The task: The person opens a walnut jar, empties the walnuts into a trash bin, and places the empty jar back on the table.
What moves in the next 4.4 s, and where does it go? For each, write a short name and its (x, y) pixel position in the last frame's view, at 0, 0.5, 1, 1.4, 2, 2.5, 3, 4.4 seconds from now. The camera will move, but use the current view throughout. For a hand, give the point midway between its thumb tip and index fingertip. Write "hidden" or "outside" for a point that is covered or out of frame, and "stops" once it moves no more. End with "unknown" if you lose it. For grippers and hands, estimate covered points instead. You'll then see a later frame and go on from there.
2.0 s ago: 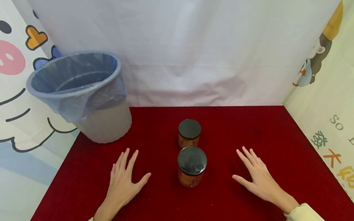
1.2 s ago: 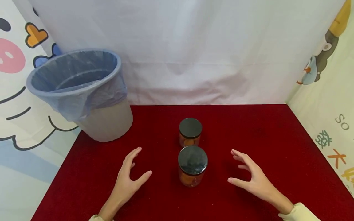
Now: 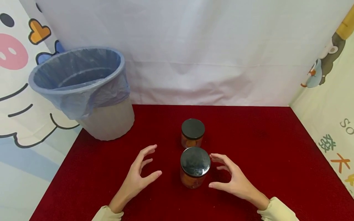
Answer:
clear walnut jar: (194, 174) (194, 174) (194, 174) (195, 175) (199, 172) stops
black round jar lid: (195, 161) (195, 161) (195, 162) (194, 163) (190, 165) (185, 168) (183, 172) (181, 168)
left hand: (157, 155) (161, 156) (165, 155) (168, 155) (172, 158) (178, 162) (183, 167) (184, 162)
right hand: (207, 164) (198, 165) (192, 166) (191, 166) (194, 169) (194, 170) (195, 171) (197, 168)

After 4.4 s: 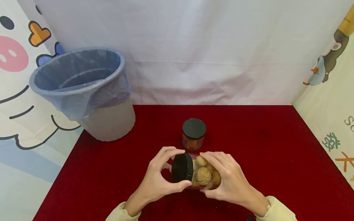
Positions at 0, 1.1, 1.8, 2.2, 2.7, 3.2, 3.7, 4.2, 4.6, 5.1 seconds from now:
black round jar lid: (182, 169) (183, 175) (182, 177) (182, 176) (181, 176) (182, 178) (181, 180) (181, 178) stops
left hand: (184, 163) (181, 178) (182, 179) (183, 174) (183, 171) (178, 179) (180, 184) (181, 181) (182, 174) (181, 172)

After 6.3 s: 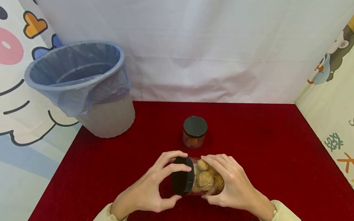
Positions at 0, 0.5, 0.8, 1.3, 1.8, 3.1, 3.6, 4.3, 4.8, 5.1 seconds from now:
black round jar lid: (183, 177) (180, 175) (181, 174) (183, 175) (183, 179) (178, 179) (175, 179) (172, 179) (169, 179) (168, 178)
left hand: (182, 179) (182, 170) (183, 170) (181, 175) (181, 182) (180, 176) (179, 175) (177, 176) stops

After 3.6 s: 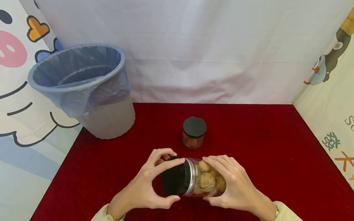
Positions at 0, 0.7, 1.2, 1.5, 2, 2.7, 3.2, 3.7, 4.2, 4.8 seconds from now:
black round jar lid: (175, 177) (172, 178) (169, 178) (168, 177) (166, 175) (164, 174) (162, 173) (161, 172) (162, 170) (164, 171)
left hand: (179, 174) (177, 175) (176, 175) (175, 173) (172, 172) (170, 171) (169, 171) (168, 168) stops

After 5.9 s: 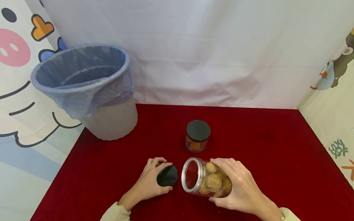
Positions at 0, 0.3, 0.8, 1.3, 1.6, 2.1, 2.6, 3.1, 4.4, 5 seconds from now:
clear walnut jar: (207, 177) (206, 175) (205, 169) (204, 162) (203, 158) (203, 151) (204, 140) (204, 133) (198, 108) (191, 94)
left hand: (171, 171) (171, 171) (164, 165) (151, 156) (146, 153) (134, 146) (122, 140) (107, 133) (76, 103) (72, 94)
right hand: (207, 175) (206, 173) (205, 168) (204, 161) (203, 157) (202, 151) (205, 141) (203, 134) (199, 112) (192, 98)

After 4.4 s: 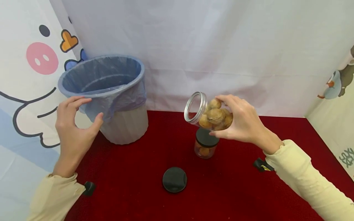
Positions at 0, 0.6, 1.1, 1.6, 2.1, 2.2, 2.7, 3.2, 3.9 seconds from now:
clear walnut jar: (209, 113) (201, 99) (194, 90) (184, 84) (177, 79) (175, 78) (164, 70) (158, 70) (145, 63)
left hand: (98, 107) (95, 98) stops
right hand: (209, 117) (203, 103) (197, 95) (187, 91) (181, 85) (179, 84) (169, 77) (162, 75) (152, 67)

